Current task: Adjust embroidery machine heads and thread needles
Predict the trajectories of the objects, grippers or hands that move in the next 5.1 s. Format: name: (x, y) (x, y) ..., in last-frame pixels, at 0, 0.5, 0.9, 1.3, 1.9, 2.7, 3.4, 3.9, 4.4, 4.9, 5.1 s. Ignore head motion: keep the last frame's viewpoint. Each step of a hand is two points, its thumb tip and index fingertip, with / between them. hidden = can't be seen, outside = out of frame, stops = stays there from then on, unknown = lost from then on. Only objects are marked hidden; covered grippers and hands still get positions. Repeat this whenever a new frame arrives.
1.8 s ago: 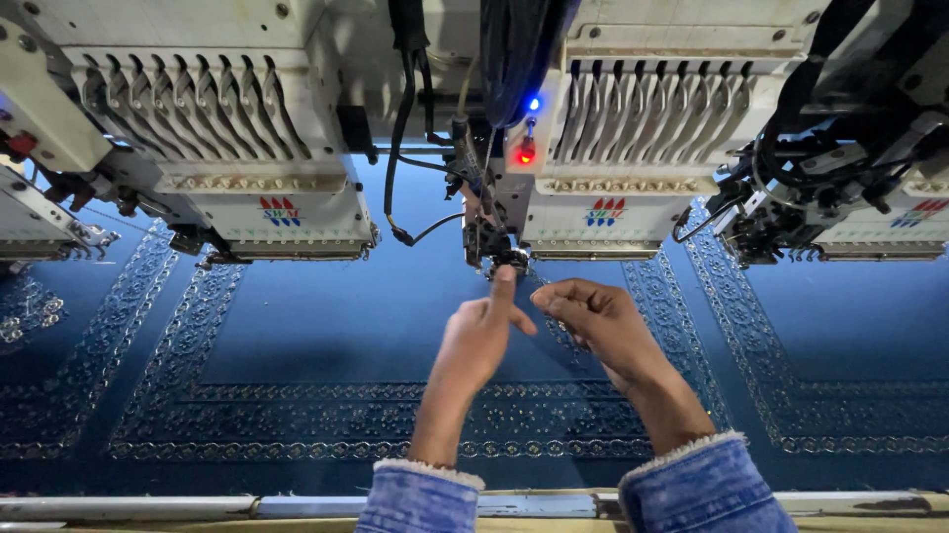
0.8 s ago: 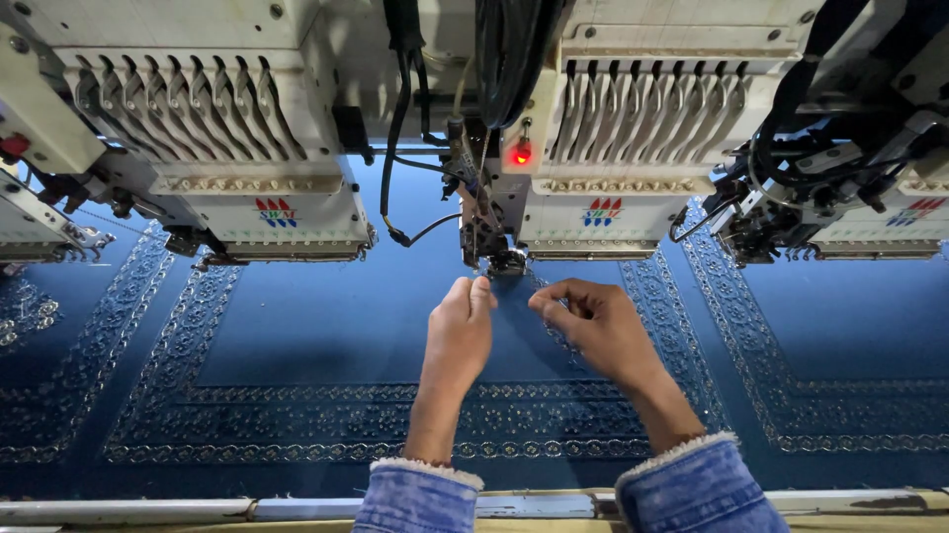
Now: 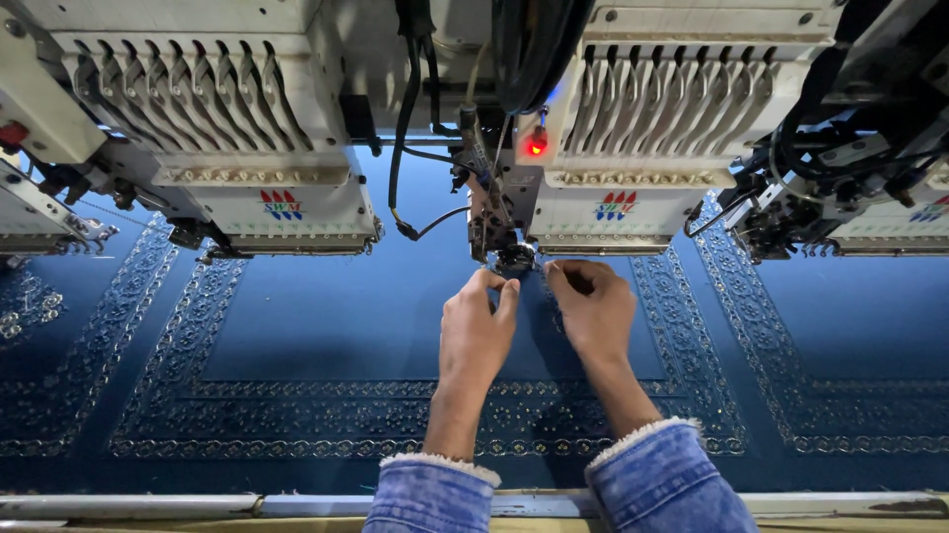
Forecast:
thin embroidery thread: (543, 265) (542, 266) (545, 261) (546, 259) (541, 258) (540, 259) (513, 288) (536, 302) (544, 300) (565, 311) (574, 312)
left hand: (512, 284)/(512, 292) (513, 285)/(511, 290) (517, 286)/(511, 290) (507, 293)/(514, 273) (519, 283)/(527, 261) (525, 275)/(522, 272) (497, 306)/(479, 317) (537, 330)/(533, 331) (542, 326)/(543, 329) (573, 379)/(579, 376) (584, 405)/(594, 403)
right hand: (552, 270)/(554, 272) (551, 271)/(556, 272) (552, 265)/(556, 269) (553, 264)/(558, 270) (549, 265)/(551, 271) (556, 259)/(556, 263) (551, 287)/(541, 267) (556, 283)/(534, 267) (564, 286)/(546, 258) (547, 261)/(546, 269) (564, 272)/(562, 288)

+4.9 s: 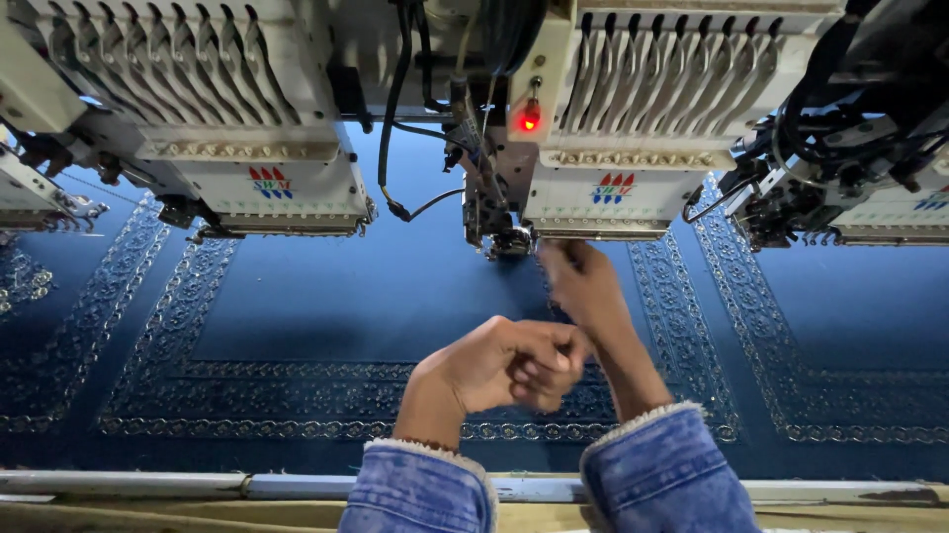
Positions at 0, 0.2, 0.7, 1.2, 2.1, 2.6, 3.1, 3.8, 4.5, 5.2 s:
thin embroidery thread: (560, 299) (569, 300) (545, 276) (541, 275) hidden hidden hidden hidden hidden hidden
left hand: (566, 367)/(572, 364) (576, 393)/(586, 391) (546, 373)/(555, 368) (542, 377)/(549, 372) unknown
right hand: (544, 249)/(543, 257) (561, 259)/(558, 276) (566, 237)/(550, 244) (546, 234)/(534, 250) unknown

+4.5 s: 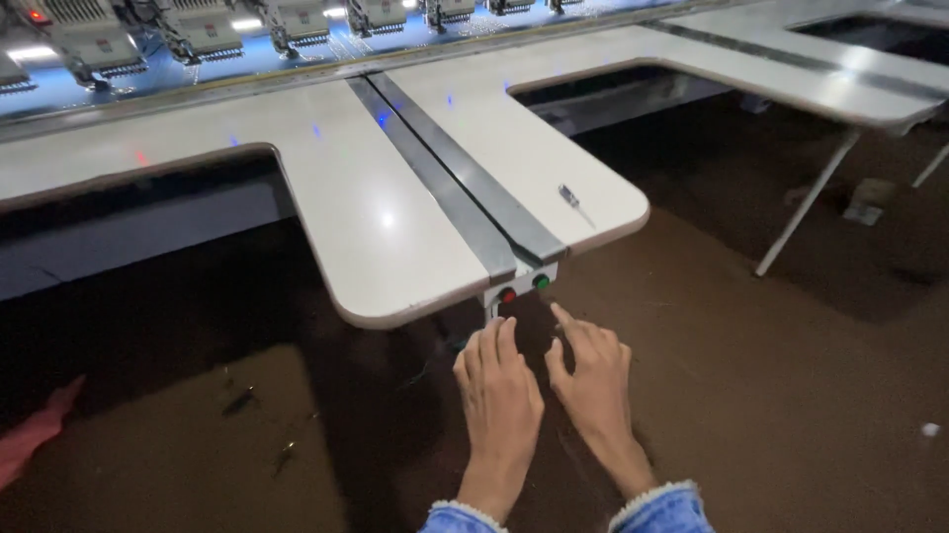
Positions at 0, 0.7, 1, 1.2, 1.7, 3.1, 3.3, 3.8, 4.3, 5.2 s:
left hand: (519, 361)/(510, 321) (497, 352)/(505, 321) (533, 338)/(538, 319) (552, 245)/(554, 212) (626, 128)/(637, 60) outside (911, 21)/outside (879, 15)/outside (905, 0)/outside outside
right hand: (556, 347)/(553, 308) (534, 311)/(544, 277) (573, 272)/(575, 236) (634, 176)/(640, 151) (731, 93)/(723, 47) outside outside (911, 12)/outside outside outside

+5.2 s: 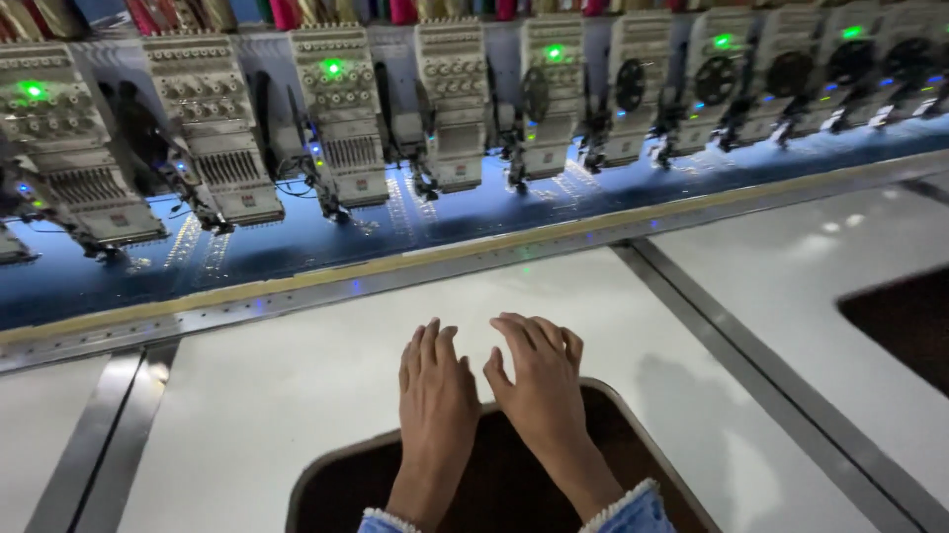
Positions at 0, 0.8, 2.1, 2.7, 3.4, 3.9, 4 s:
left hand: (460, 363)/(452, 330) (427, 250)/(430, 246) (377, 217)/(381, 230) (359, 313)/(373, 305) (277, 431)/(229, 414) outside outside
right hand: (495, 353)/(491, 325) (472, 235)/(471, 222) (398, 240)/(392, 225) (382, 261)/(372, 240) (311, 419)/(294, 383) outside outside

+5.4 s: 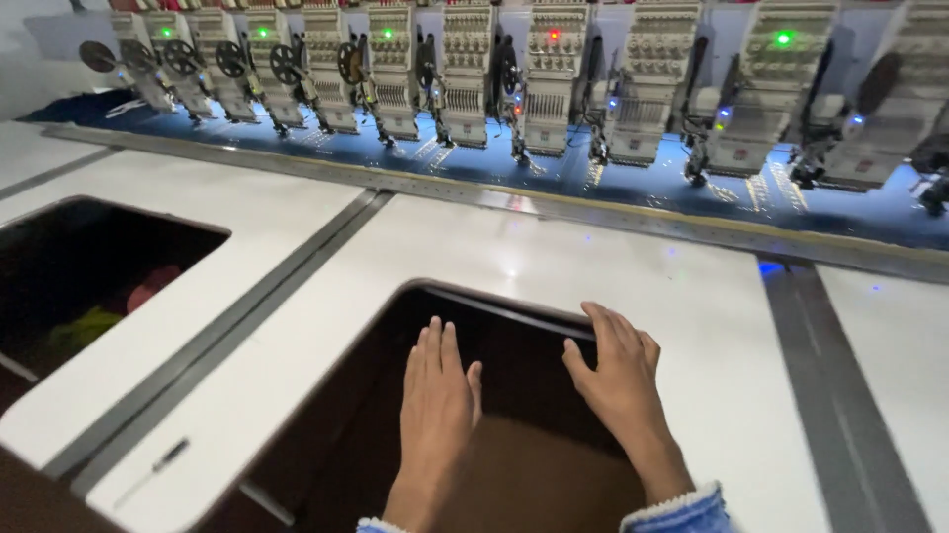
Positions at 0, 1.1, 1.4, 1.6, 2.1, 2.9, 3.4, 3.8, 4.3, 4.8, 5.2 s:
thin embroidery thread: hidden hidden hidden hidden (538, 143) (532, 123) (533, 121) (531, 122) (540, 117) (539, 126) (534, 145)
left hand: (475, 366)/(449, 325) (496, 155)/(496, 143) (518, 152)/(521, 153) (530, 143)/(532, 142) (537, 144)/(541, 146) (526, 130)/(533, 135) (525, 127)/(528, 134) (523, 126)/(528, 132) (534, 132)/(537, 137) (531, 137)/(535, 142) (529, 150)/(524, 151)
right hand: (570, 344)/(582, 308) (524, 168)/(527, 163) (538, 161)/(538, 157) (542, 149)/(541, 146) (539, 144)/(542, 142) (536, 122)/(533, 123) (538, 116)/(539, 117) (537, 122)/(537, 123) (541, 107)/(544, 105) (548, 115)/(544, 115) (521, 149)/(529, 146)

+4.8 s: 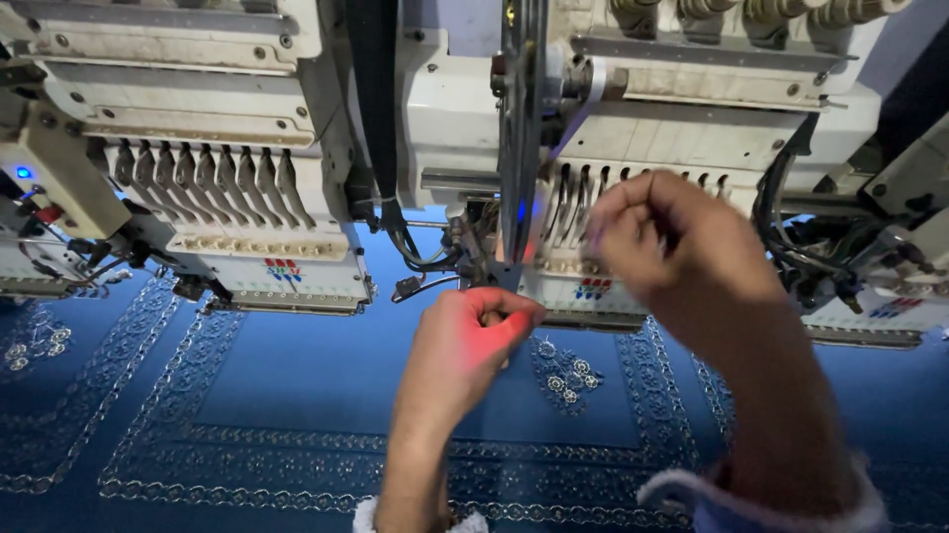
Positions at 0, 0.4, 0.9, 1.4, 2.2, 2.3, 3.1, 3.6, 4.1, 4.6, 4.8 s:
thin embroidery thread: (566, 275) (549, 348) (559, 300) (545, 285) (547, 265) (548, 265) (546, 265) (548, 264) (547, 286) (531, 363) (525, 344)
left hand: (533, 317)/(544, 322) (533, 370)/(518, 389) (546, 296)/(546, 310) (538, 296)/(524, 312) (532, 287)/(527, 286) (533, 291)/(531, 286) (534, 288)/(524, 286) (530, 283)/(529, 277) (536, 299)/(537, 299) (519, 379)/(525, 376) (519, 345)/(519, 351)
right hand: (615, 238)/(592, 236) (523, 421)/(515, 325) (577, 301)/(575, 323) (561, 296)/(552, 295) (568, 263)/(559, 257) (566, 266)/(556, 256) (564, 264)/(557, 260) (566, 263)/(557, 253) (569, 287)/(567, 272) (547, 395)/(531, 380) (538, 343)/(531, 338)

